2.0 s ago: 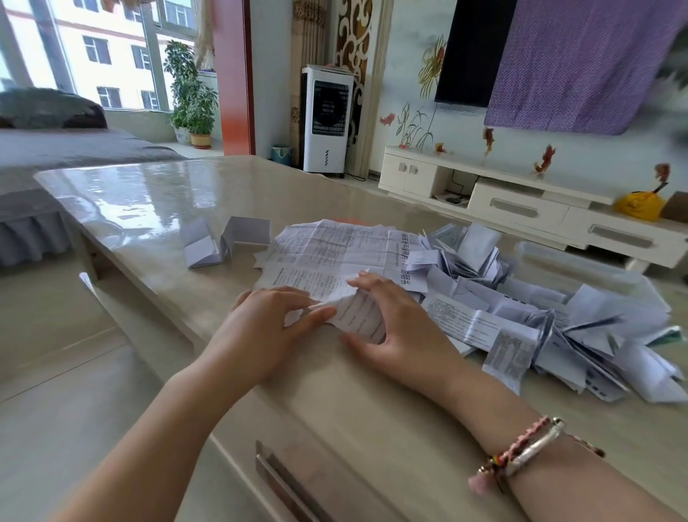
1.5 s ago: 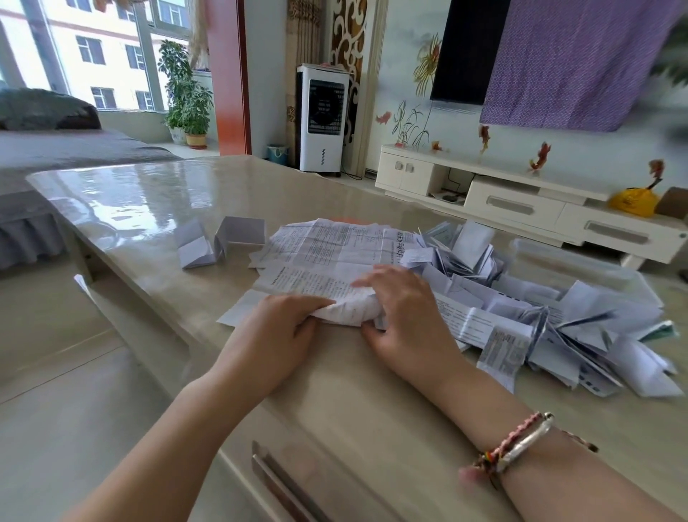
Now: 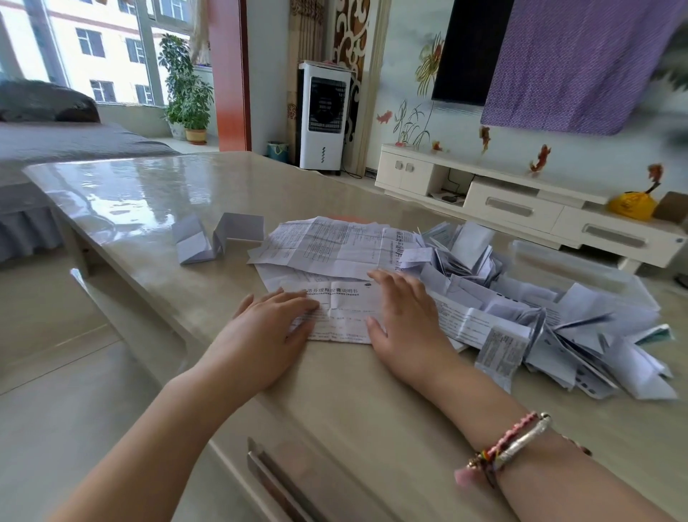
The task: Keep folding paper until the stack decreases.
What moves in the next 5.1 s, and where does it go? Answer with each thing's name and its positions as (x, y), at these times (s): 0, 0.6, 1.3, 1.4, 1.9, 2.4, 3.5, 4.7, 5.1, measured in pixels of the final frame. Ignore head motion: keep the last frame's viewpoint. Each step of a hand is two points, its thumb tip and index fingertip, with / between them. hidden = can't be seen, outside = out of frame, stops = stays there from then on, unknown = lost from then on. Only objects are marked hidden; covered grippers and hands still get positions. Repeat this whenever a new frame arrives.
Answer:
white printed leaflet with a logo: (333, 312) (328, 308) (329, 322) (329, 322) (337, 324) (338, 309) (353, 262) (483, 253) (483, 253)
white printed leaflet with a QR code: (337, 248) (337, 248) (337, 248) (337, 248) (337, 248) (337, 248) (337, 248) (355, 258) (323, 272)
left hand: (311, 314)/(323, 292) (323, 320)/(316, 310) (297, 304)/(287, 257) (303, 306)/(312, 282) (322, 326)/(331, 315) (338, 324)/(333, 305) (322, 261)/(323, 263) (333, 295)/(331, 299) (279, 304)/(287, 250)
right hand: (364, 311)/(369, 265) (331, 337)/(332, 306) (361, 317)/(365, 282) (363, 317)/(358, 293) (332, 338)/(341, 309) (343, 312)/(358, 327) (379, 281)/(362, 264) (352, 312)/(344, 281) (373, 299)/(357, 277)

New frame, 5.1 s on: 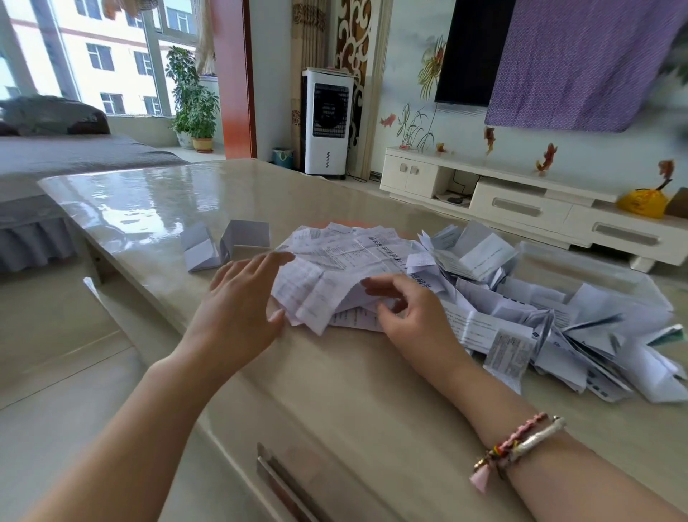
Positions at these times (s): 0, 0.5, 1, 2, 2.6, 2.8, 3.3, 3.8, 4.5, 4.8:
white printed leaflet with a QR code: (328, 278) (326, 281) (330, 279) (330, 303) (340, 308) (337, 307) (342, 318) (357, 338) (332, 302) (319, 311)
left hand: (286, 310)/(292, 255) (284, 292)/(286, 246) (280, 278)/(252, 241) (320, 332)/(315, 300) (298, 313)/(281, 229) (312, 310)/(319, 295) (341, 331)/(339, 309) (362, 366)/(347, 321) (331, 314)/(313, 264) (322, 319)/(320, 276)
right hand: (378, 303)/(362, 281) (373, 294)/(372, 279) (388, 283)/(388, 286) (339, 329)/(349, 294) (374, 310)/(395, 267) (360, 320)/(362, 297) (351, 307)/(370, 318) (388, 271)/(383, 300) (366, 309)/(350, 298) (339, 340)/(327, 315)

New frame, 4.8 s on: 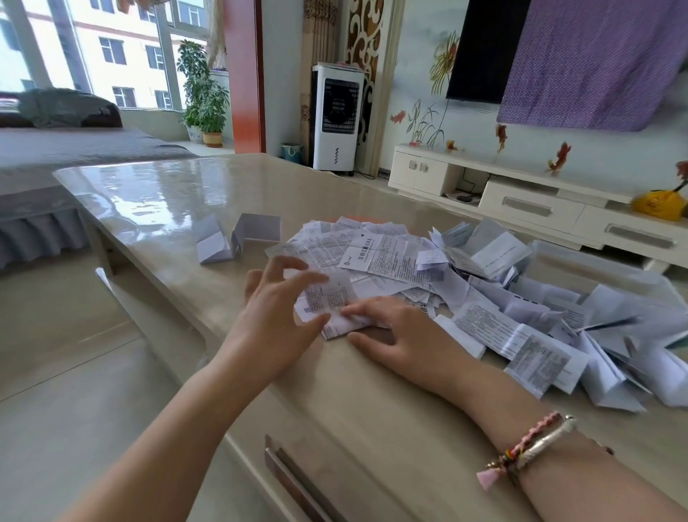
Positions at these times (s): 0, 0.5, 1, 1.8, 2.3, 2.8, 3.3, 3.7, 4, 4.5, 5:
white printed leaflet with a QR code: (331, 305) (350, 315) (347, 287) (263, 283) (274, 276) (268, 267) (257, 252) stops
small white leaflet with a bold heading: (382, 255) (382, 255) (382, 255) (382, 255) (361, 280) (343, 301) (359, 312) (356, 313) (342, 316) (341, 323) (350, 318)
left hand: (333, 314)/(331, 270) (348, 298)/(343, 307) (338, 277)/(328, 251) (280, 275)/(277, 274) (275, 281)/(294, 270) (269, 277)/(286, 239) (322, 318)/(337, 292) (323, 307)/(308, 310) (321, 316)/(292, 241) (350, 342)/(338, 317) (334, 316)/(329, 290)
right hand: (349, 334)/(338, 309) (357, 309)/(359, 318) (366, 286)/(357, 296) (355, 298)/(365, 282) (348, 320)/(375, 307) (361, 309)/(365, 306) (378, 290)/(378, 302) (399, 266)/(398, 268) (346, 326)/(357, 308) (347, 343)/(349, 320) (364, 308)/(359, 296)

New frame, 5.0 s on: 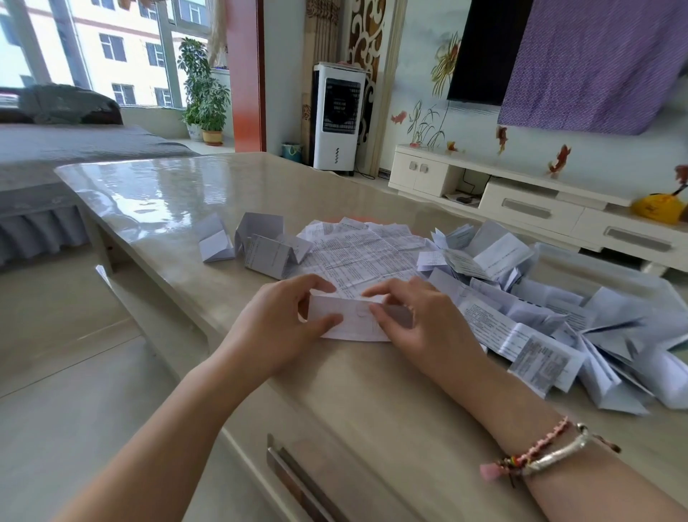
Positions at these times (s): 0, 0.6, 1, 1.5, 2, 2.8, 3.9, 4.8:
small white leaflet with a bold heading: (355, 319) (347, 320) (361, 323) (366, 302) (276, 279) (278, 287) (255, 268) (255, 268)
white leaflet with a printed table: (358, 262) (358, 262) (358, 262) (358, 262) (358, 262) (357, 268) (362, 267) (347, 296)
left hand: (339, 316)/(333, 290) (335, 308)/(338, 288) (345, 327)/(347, 306) (364, 323)/(362, 281) (258, 274)/(253, 266) (292, 284)/(286, 273) (306, 305)/(314, 263) (343, 332)/(333, 289)
right hand: (369, 309)/(363, 296) (358, 336)/(356, 320) (352, 336)/(362, 319) (360, 311)/(352, 313) (347, 316)/(348, 277) (353, 323)/(355, 318) (432, 269)/(434, 266) (359, 324)/(364, 292)

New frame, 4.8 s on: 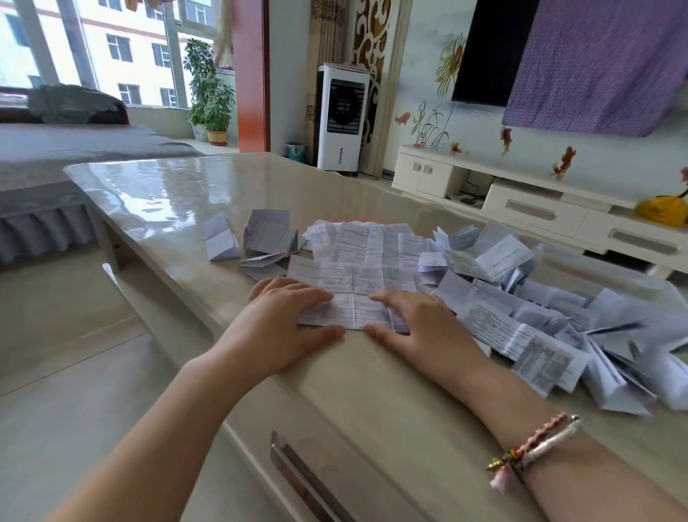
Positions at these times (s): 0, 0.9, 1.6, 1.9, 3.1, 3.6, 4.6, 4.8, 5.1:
white leaflet with a printed table: (353, 294) (359, 307) (367, 309) (362, 305) (343, 307) (344, 309) (343, 306) (346, 305) (261, 243)
left hand: (348, 330)/(337, 288) (336, 310)/(334, 284) (356, 317)/(364, 308) (353, 324)/(354, 300) (345, 328)/(300, 247) (351, 324)/(340, 314) (344, 316)/(342, 291) (330, 302)/(332, 302) (250, 245)/(237, 227)
right hand: (363, 323)/(368, 291) (375, 306)/(381, 309) (389, 313)/(395, 286) (363, 326)/(375, 299) (373, 323)/(372, 310) (362, 328)/(352, 313) (355, 320)/(356, 320) (363, 296)/(356, 302) (361, 289)/(357, 272)

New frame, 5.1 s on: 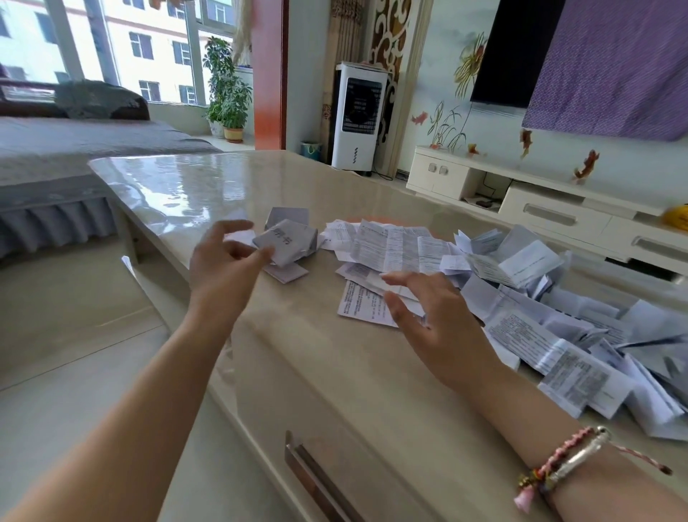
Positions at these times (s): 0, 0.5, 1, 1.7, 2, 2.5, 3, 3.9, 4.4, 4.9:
white leaflet with a printed table: (283, 241) (278, 251) (261, 242) (266, 243) stops
white leaflet with dense text: (396, 249) (396, 249) (396, 249) (382, 268) (375, 283) (376, 303) (372, 304) (375, 303) (378, 310) (372, 317)
left hand: (272, 243)/(259, 225) (266, 246)/(263, 251) (251, 234)/(240, 228) (297, 263)/(279, 224) (351, 306)/(321, 234) (340, 308)/(305, 245) (374, 332)/(359, 297) (354, 305)/(354, 307) (349, 294)/(324, 273) (338, 298)/(316, 270)
right hand: (386, 292)/(380, 274) (398, 295)/(399, 281) (381, 289)/(384, 273) (408, 314)/(398, 293) (426, 310)/(436, 288) (414, 318)/(425, 285) (384, 335)/(383, 305) (401, 310)/(401, 319) (405, 297)/(427, 311) (399, 301)/(430, 285)

